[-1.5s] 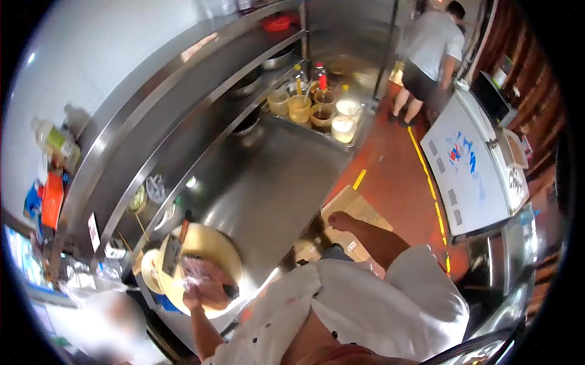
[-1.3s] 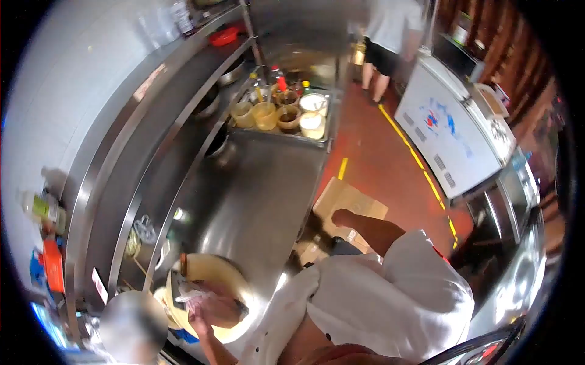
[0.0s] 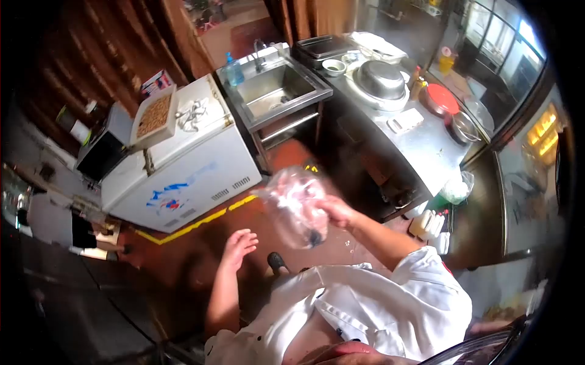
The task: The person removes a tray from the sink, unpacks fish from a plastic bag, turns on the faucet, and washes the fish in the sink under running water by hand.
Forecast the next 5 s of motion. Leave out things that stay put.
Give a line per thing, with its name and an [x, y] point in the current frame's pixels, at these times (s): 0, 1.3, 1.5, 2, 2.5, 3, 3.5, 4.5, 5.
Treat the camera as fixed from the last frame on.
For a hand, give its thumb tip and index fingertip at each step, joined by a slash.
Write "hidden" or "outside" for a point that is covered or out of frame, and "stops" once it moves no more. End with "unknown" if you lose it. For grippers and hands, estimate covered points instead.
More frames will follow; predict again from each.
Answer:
clear plastic bag: [294, 205] [371, 57] [377, 56] [377, 59] [340, 49] [317, 56] [277, 66] stops
raw pink fish piece: [300, 213] [368, 60] [374, 59] [375, 62] [338, 52] [316, 59] [276, 68] [269, 73] [274, 72]
black rectangular tray: [324, 46] [317, 30] [319, 30] [314, 30] [270, 70] [275, 100] stops
left hand: [249, 236]/[251, 234] [314, 52]/[305, 52] [312, 52]/[305, 53] [297, 49]/[294, 53] [255, 93]/[250, 99] [263, 118]/[259, 119] [267, 65]/[269, 66] [266, 73]/[265, 74] [271, 79]/[270, 76]
right hand: [318, 203]/[311, 202] [380, 56]/[383, 58] [386, 56]/[386, 56] [388, 60]/[387, 62] [352, 47]/[350, 49] [325, 49]/[327, 53] [288, 62]/[286, 65] [287, 60]/[288, 64] [275, 57]/[275, 61]

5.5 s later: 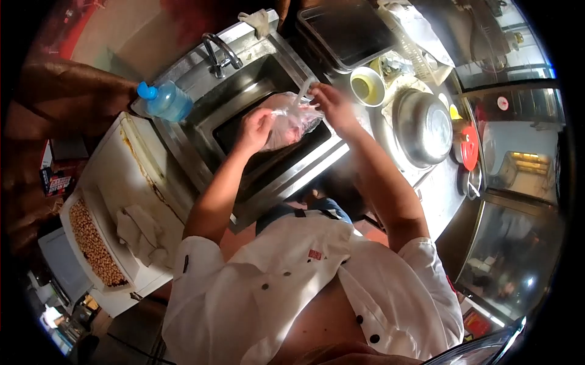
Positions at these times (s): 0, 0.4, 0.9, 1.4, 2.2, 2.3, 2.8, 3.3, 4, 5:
clear plastic bag: [287, 119] [275, 121] [259, 116] [277, 121] [267, 134] [266, 138] [281, 140] [259, 126] [263, 113] [298, 110]
raw pink fish piece: [287, 129] [264, 134] [263, 133] [270, 132] [256, 150] [254, 152] [272, 132] [248, 141] [260, 139] [263, 133]
left hand: [273, 117]/[272, 115] [249, 115]/[253, 112] [234, 142]/[228, 137] [272, 147]/[280, 151] [246, 127]/[246, 135] [243, 123]/[243, 132] [258, 129]/[259, 138] [244, 141]/[239, 129] [237, 111]/[231, 115] [262, 118]/[264, 101]
right hand: [313, 95]/[311, 90] [302, 117]/[303, 110] [277, 118]/[280, 118] [276, 97]/[278, 108] [288, 110]/[288, 119] [292, 121]/[291, 128] [279, 156]/[282, 132] [266, 115]/[267, 110] [264, 89]/[267, 88] [351, 172]/[350, 161]

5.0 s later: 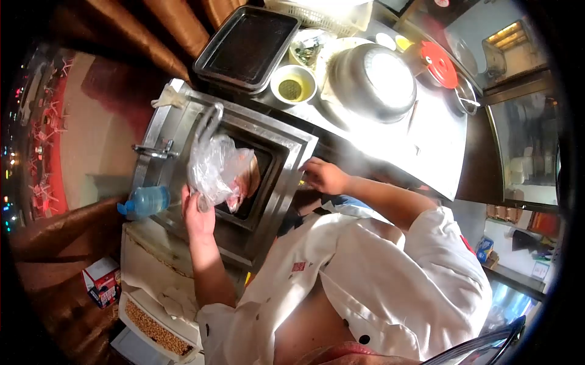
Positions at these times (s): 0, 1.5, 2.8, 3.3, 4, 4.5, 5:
clear plastic bag: [218, 169] [309, 42] stops
left hand: [196, 192]/[193, 176] [304, 88]/[299, 75] [182, 138]/[167, 139] [214, 163]/[217, 162] [223, 174]/[222, 174] [228, 166]/[230, 169] [225, 185]/[221, 184]
right hand: [309, 182]/[302, 172] [371, 131]/[367, 129] [261, 170]/[259, 169] [208, 158]/[209, 165] [230, 169]/[232, 172] [228, 168]/[224, 162] [233, 169]/[235, 163]

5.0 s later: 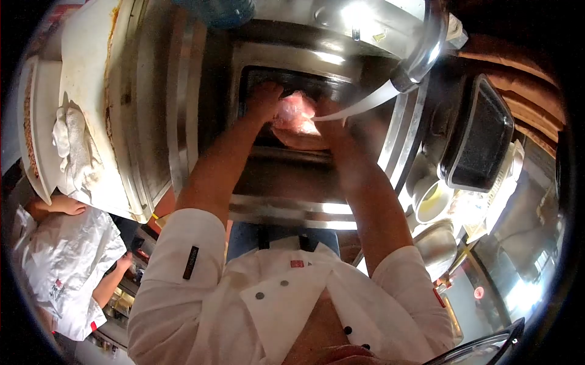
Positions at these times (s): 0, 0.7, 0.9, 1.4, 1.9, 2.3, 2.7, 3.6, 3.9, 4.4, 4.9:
raw pink fish piece: [297, 120] [299, 120] [300, 113] [304, 106] [300, 105] [295, 106] [298, 113] [281, 134] [277, 136] [286, 138] [300, 143]
left hand: [281, 98]/[280, 89] [282, 102]/[274, 99] [277, 98]/[269, 97] [267, 97]/[262, 99] [257, 104]/[255, 105] [261, 103]/[255, 106] [273, 122]/[266, 127] [257, 147]/[262, 148] [261, 147]/[266, 145] [256, 153]/[264, 150] [272, 164]/[280, 162]
right hand: [312, 109]/[320, 108] [292, 123]/[300, 112] [286, 136]/[296, 127] [297, 119]/[294, 121] [298, 126]/[308, 131] [302, 122]/[291, 131] [291, 133]/[294, 143] [295, 142]/[288, 145] [305, 131]/[291, 135] [319, 133]/[294, 133] [331, 142]/[307, 131]

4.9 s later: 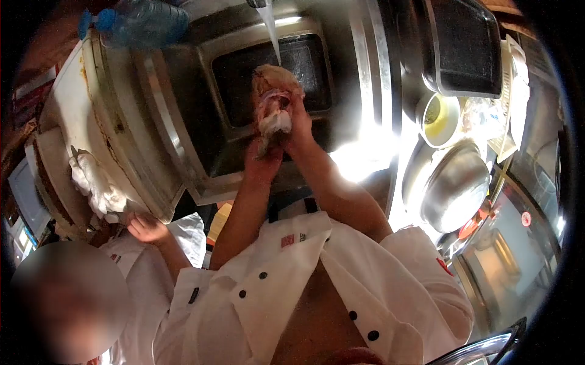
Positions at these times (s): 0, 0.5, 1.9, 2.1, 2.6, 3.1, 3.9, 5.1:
raw pink fish piece: [274, 105] [262, 109] [268, 101] [265, 101] [256, 109] [245, 104] [278, 76] [299, 70]
left hand: [258, 134]/[266, 129] [163, 191]/[158, 189] [180, 162]/[176, 156] [143, 213]/[136, 211] [143, 209]/[138, 208] [239, 112]/[241, 106] [246, 69]/[239, 60] [271, 52]/[278, 53]
right hand: [299, 92]/[277, 92] [287, 96]/[274, 100] [289, 97]/[284, 100] [293, 91]/[279, 96] [291, 104]/[273, 107] [299, 114]/[295, 114] [278, 77]/[276, 79] [266, 50]/[268, 50]

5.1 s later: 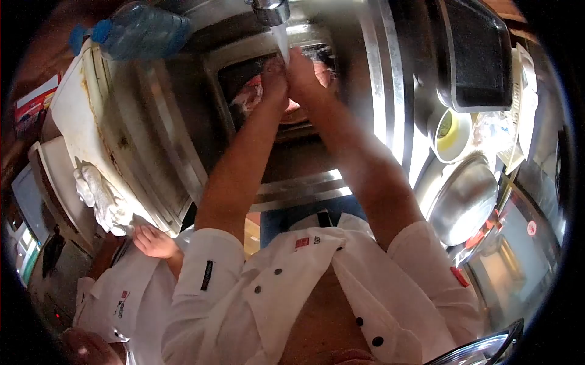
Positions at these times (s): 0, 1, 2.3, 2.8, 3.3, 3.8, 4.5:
raw pink fish piece: [279, 96] [279, 96] [279, 96] [279, 96] [279, 96] [302, 84] [273, 81]
left hand: [281, 63]/[287, 63] [275, 81]/[284, 81] [294, 51]/[299, 52] [288, 62]/[295, 52] [281, 54]/[296, 60] [282, 81]/[276, 77] [259, 99]/[255, 86]
right hand: [276, 61]/[278, 60] [284, 80]/[271, 82] [301, 52]/[288, 61] [290, 49]/[285, 57] [278, 68]/[270, 66] [285, 65]/[289, 68] [305, 36]/[311, 37]

